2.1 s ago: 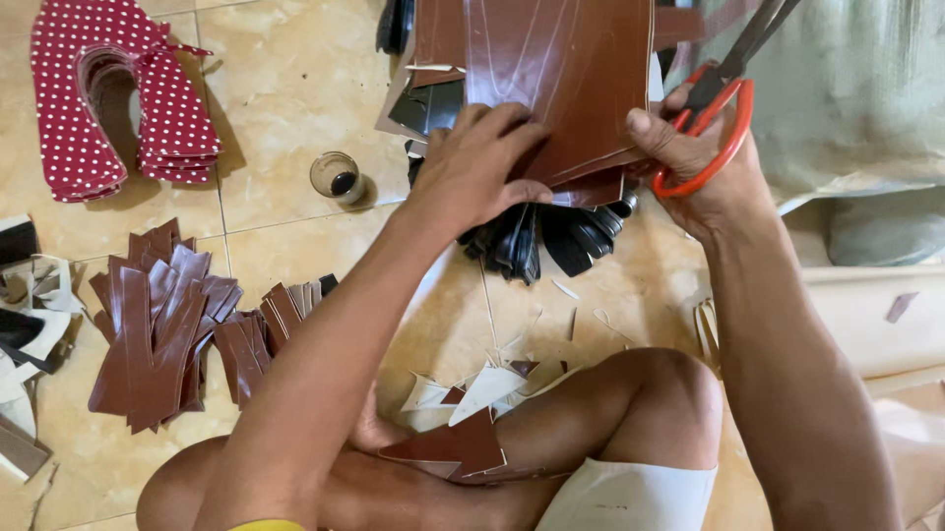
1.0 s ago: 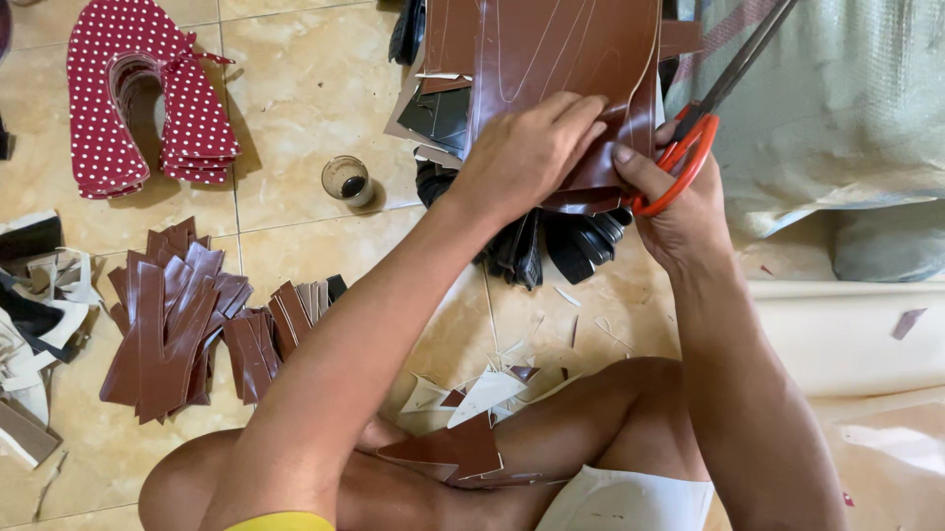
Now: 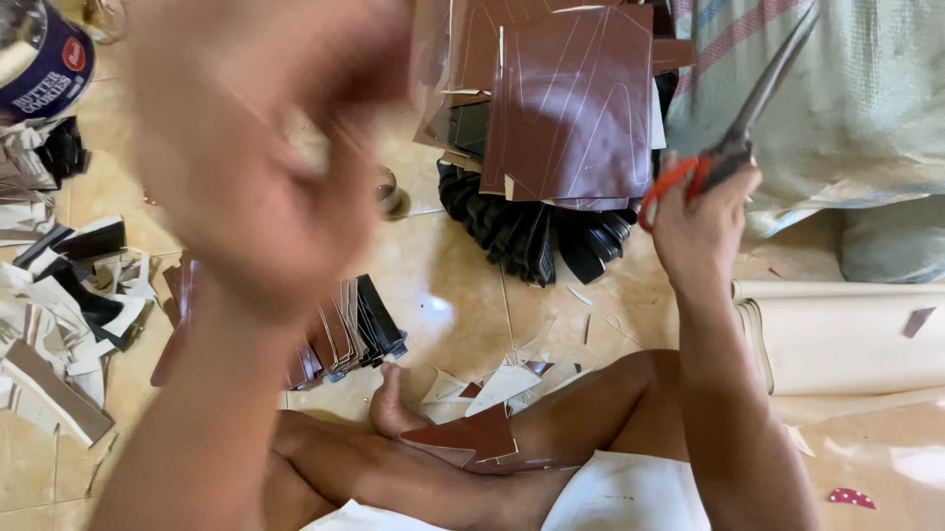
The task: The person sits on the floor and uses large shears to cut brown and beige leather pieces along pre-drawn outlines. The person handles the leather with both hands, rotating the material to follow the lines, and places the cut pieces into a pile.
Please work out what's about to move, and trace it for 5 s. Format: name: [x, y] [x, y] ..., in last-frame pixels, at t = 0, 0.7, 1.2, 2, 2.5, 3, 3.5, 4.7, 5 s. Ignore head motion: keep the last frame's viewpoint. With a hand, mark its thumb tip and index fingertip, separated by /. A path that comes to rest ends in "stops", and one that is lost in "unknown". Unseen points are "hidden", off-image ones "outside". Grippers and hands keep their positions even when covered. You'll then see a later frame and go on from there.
red-handled shears: [727, 153] [812, 452] outside outside outside outside outside [638, 530] [678, 472]
brown leather sheet with drawn outlines: [518, 224] [651, 432] [615, 438] [614, 462] [616, 468] [610, 478] [604, 486] [575, 490] [521, 496]
tapered brown leather piece with drawn outline: hidden hidden hidden hidden hidden hidden hidden [678, 473] [633, 496]
right hand: [669, 176]/[698, 177] [767, 470]/[779, 450] outside outside outside outside outside outside [632, 504]/[625, 494]

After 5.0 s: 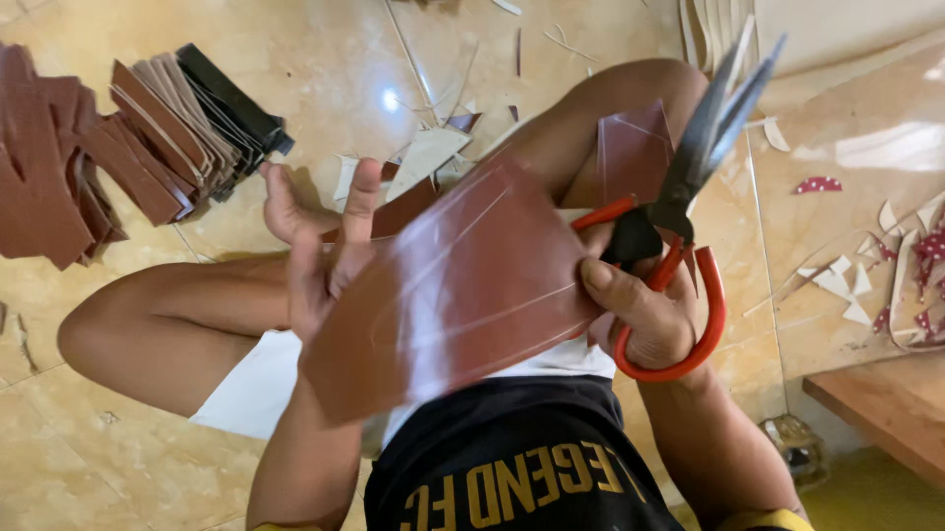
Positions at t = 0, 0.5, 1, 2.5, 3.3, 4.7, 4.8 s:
red-handled shears: [664, 218] [509, 318] [458, 310] [473, 316] [454, 313] [501, 359] [504, 366]
brown leather sheet with drawn outlines: [450, 295] [373, 182] [318, 140] [317, 224] [333, 266] [393, 315] [395, 312]
left hand: [418, 331]/[403, 208] [352, 243]/[322, 177] [362, 277]/[278, 193] [319, 271]/[221, 162] [322, 281]/[287, 210] [380, 369]/[339, 279] [382, 367]/[343, 268]
right hand: [599, 270]/[592, 259] [471, 333]/[471, 326] [428, 348]/[444, 319] [453, 342]/[467, 334] [429, 363]/[436, 337] [517, 420]/[498, 403] [517, 422]/[492, 407]

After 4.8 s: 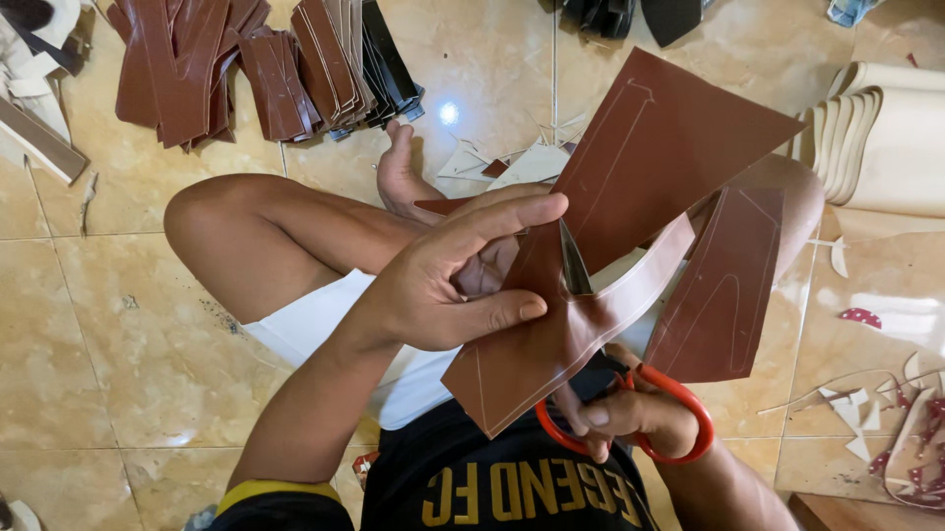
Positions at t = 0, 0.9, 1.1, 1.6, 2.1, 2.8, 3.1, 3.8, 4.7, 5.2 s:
red-handled shears: [596, 361] [581, 337] [579, 330] [577, 294] [584, 273] [606, 312] [614, 275] [687, 245] [611, 304] [579, 320]
brown leather sheet with drawn outlines: [576, 265] [542, 258] [552, 258] [554, 284] [580, 303] [518, 310] [464, 248] [553, 187] [484, 133] [469, 124]
left hand: [534, 313]/[547, 210] [518, 252]/[490, 176] [528, 251]/[509, 162] [537, 255]/[516, 168] [558, 268]/[545, 177] [489, 301]/[550, 258] [417, 181]/[365, 90] [522, 295]/[498, 257] [518, 206]/[508, 126] [517, 193]/[496, 107]
right hand: [602, 415]/[566, 398] [545, 364]/[547, 379] [528, 344]/[525, 321] [553, 280]/[540, 266] [564, 251]/[546, 233] [587, 339]/[582, 319] [589, 300]/[591, 331] [607, 256]/[615, 243] [582, 315]/[567, 311] [549, 336]/[557, 322]

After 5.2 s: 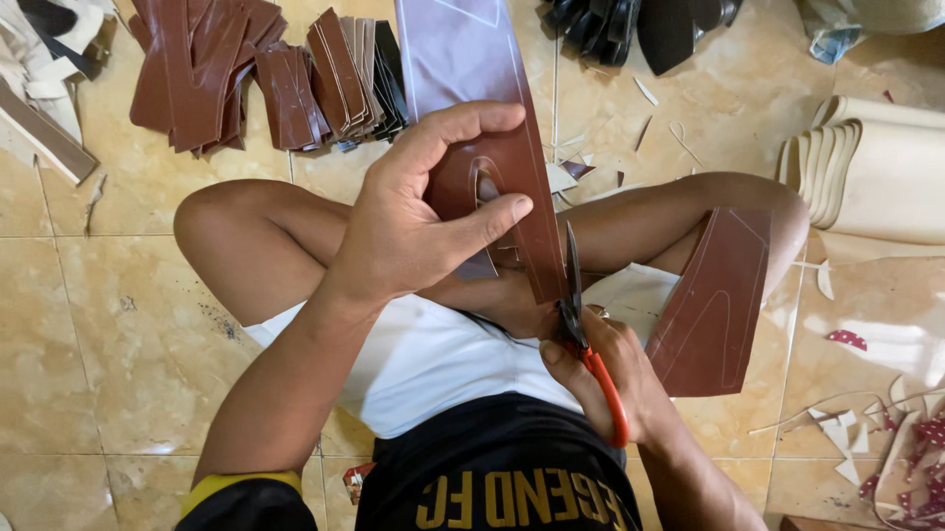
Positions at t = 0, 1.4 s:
left hand: [521, 205]/[504, 126] [513, 192]/[482, 104]
right hand: [547, 346]/[555, 334] [557, 355]/[565, 360]

